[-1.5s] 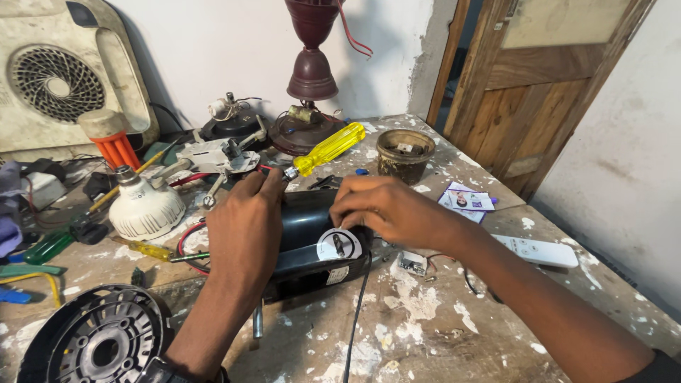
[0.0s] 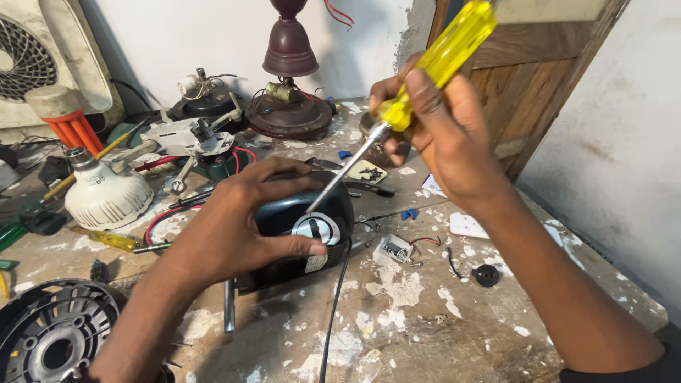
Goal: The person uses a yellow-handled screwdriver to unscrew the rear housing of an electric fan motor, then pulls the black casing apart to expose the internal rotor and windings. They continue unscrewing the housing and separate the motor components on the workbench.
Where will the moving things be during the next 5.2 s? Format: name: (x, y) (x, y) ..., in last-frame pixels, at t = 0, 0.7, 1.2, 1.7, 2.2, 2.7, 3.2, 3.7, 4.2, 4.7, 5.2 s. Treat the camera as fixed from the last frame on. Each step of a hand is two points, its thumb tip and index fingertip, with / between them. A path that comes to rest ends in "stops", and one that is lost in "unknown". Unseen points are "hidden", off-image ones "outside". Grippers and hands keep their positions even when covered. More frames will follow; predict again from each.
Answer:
yellow-handled screwdriver: (404, 106) (369, 145) (368, 147) (367, 147) (340, 155) (311, 153) (322, 152) (318, 153) (324, 155) (313, 156) (302, 156)
left hand: (319, 254)/(318, 189) (299, 255)/(301, 222) (298, 257)/(306, 222) (299, 256)/(305, 224) (300, 249)/(301, 218) (293, 77)/(337, 23) (332, 100)/(332, 63) (321, 104)/(342, 52) (321, 107)/(343, 73) (303, 107)/(324, 57) (304, 105)/(313, 56)
right hand: (421, 80)/(398, 83) (363, 129)/(361, 124) (359, 140)/(356, 130) (357, 146)/(355, 131) (326, 175)/(320, 158) (299, 171)/(306, 151) (314, 167)/(308, 149) (322, 154)/(309, 133) (305, 176)/(290, 142) (301, 167)/(295, 129) (295, 165)/(289, 125)

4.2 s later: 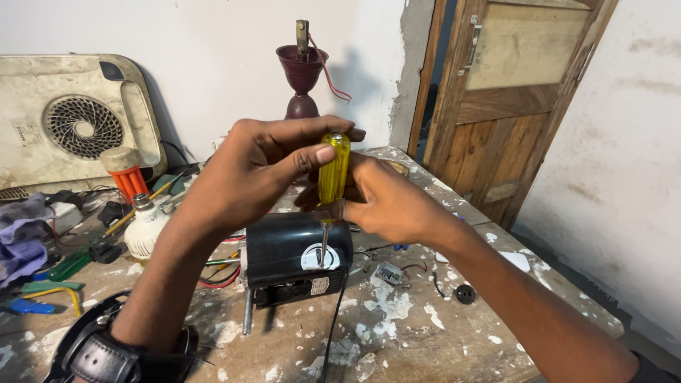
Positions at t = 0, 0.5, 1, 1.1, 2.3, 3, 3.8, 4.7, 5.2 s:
yellow-handled screwdriver: (330, 196) (322, 197) (313, 196) (313, 195) (319, 192) (326, 178) (325, 190) (322, 193) (327, 196)
left hand: (327, 160)/(344, 136) (314, 161)/(329, 126) (315, 159)/(322, 125) (325, 157)/(310, 130) (336, 163)/(323, 139) (306, 173)/(306, 127) (330, 174)/(318, 145) (284, 124)/(314, 126) (338, 185)/(330, 149)
right hand: (315, 212)/(303, 186) (312, 205)/(307, 176) (308, 203)/(303, 173) (308, 202)/(313, 171) (317, 201)/(309, 188) (379, 110)/(326, 100) (351, 109)/(314, 91) (342, 118)/(307, 106) (363, 119)/(338, 122)

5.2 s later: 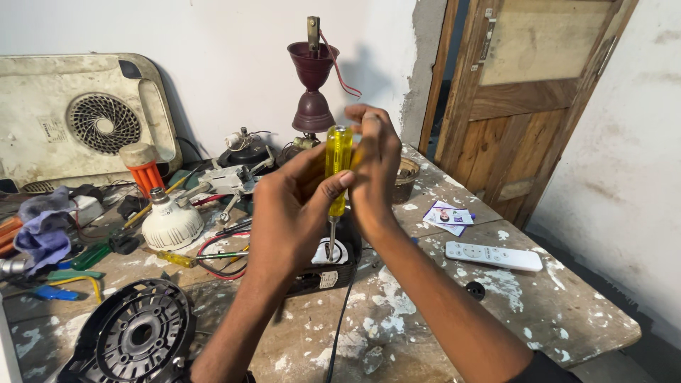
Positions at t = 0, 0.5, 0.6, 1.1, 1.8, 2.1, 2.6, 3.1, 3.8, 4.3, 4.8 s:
yellow-handled screwdriver: (336, 191) (336, 188) (337, 190) (335, 187) (327, 183) (290, 177) (285, 215) (294, 221) (306, 218) (350, 240) (346, 233)
small screw: hidden hidden hidden hidden hidden (326, 256) hidden hidden (389, 241) (416, 282) hidden
left hand: (347, 180)/(340, 144) (339, 178)/(331, 153) (332, 179)/(331, 150) (349, 188)/(336, 136) (334, 198)/(336, 167) (293, 162)/(288, 159) (294, 194)/(294, 209) (306, 204)/(300, 218) (319, 212)/(307, 214) (367, 234)/(351, 230) (352, 208)/(359, 238)
right hand: (373, 115)/(348, 118) (328, 153)/(321, 137) (333, 156)/(320, 136) (329, 163)/(319, 113) (337, 171)/(328, 146) (339, 247)/(336, 243) (339, 268)/(332, 260) (340, 268)/(340, 263) (389, 257)/(383, 247) (426, 285)/(425, 281) (393, 252)/(389, 234)

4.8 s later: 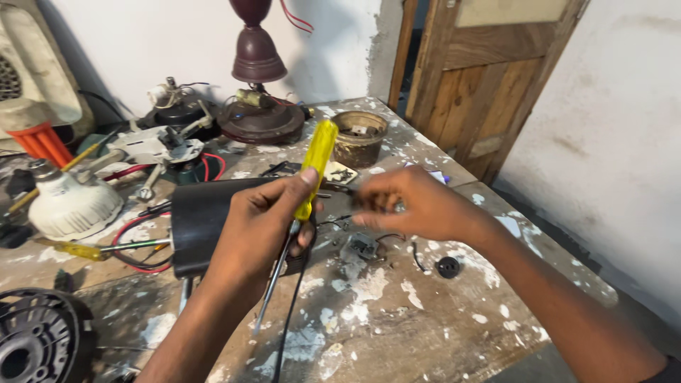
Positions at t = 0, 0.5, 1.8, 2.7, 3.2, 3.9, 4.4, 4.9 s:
yellow-handled screwdriver: (303, 207) (325, 164) (333, 298) (360, 228) (341, 222) (301, 192) (306, 199) (321, 208)
fan motor with black casing: (234, 229) (234, 229) (244, 228) (244, 217) (249, 221) (249, 231) stops
left hand: (308, 178)/(319, 212) (277, 193)/(269, 149) (228, 251)/(218, 163) (231, 243)/(206, 165) (240, 237)/(223, 168) (255, 265)/(230, 176) (245, 208)/(200, 175) (218, 177)/(201, 204)
right hand: (359, 224)/(355, 204) (343, 132)/(322, 141) (321, 291)/(308, 287) (323, 227)/(312, 220) (321, 241)/(317, 219) (278, 227)/(299, 175) (282, 237)/(299, 180) (281, 245)/(298, 187)

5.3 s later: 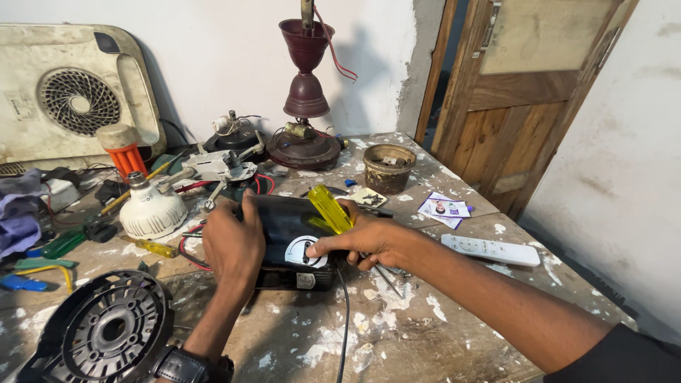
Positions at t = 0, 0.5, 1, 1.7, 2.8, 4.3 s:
yellow-handled screwdriver: (346, 229) (341, 226) (343, 231) (347, 230) (377, 213) (374, 161)
fan motor with black casing: (293, 240) (287, 239) (296, 235) (298, 235) (285, 220) (298, 229)
left hand: (250, 191)/(243, 216) (237, 194)/(236, 218) (243, 193)/(252, 211) (274, 279)/(263, 210) (258, 218)/(250, 221) (279, 234)/(275, 222)
right hand: (312, 255)/(345, 203) (308, 254)/(334, 200) (319, 273)/(329, 195) (327, 271)/(337, 196) (367, 224)/(367, 217) (356, 176)/(354, 163)

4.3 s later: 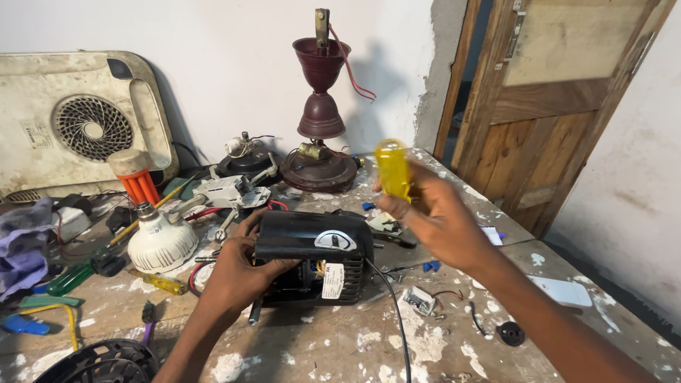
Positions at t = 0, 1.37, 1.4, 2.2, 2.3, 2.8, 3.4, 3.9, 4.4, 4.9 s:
yellow-handled screwdriver: (396, 186) (356, 266) (356, 263) (366, 243) (364, 239) (358, 244) (396, 209) (353, 282) (349, 296) (365, 269)
fan motor with black casing: (313, 255) (319, 264) (319, 263) (317, 260) (314, 258) (289, 263) (310, 249) (323, 246) (320, 247) (330, 241)
left hand: (294, 262)/(289, 248) (290, 297)/(282, 262) (287, 294)/(279, 258) (264, 257)/(282, 232) (259, 263)/(273, 236) (250, 247)/(253, 239) (272, 207)/(270, 210) (303, 213)/(297, 210) (323, 307)/(268, 235) (338, 288)/(289, 213)
right hand: (377, 203)/(373, 187) (358, 288)/(323, 215) (360, 286)/(325, 215) (369, 265)/(324, 207) (371, 259)/(322, 208) (349, 262)/(326, 211) (368, 196)/(359, 194) (358, 303)/(336, 263) (363, 301)/(352, 270) (387, 257)/(387, 255)

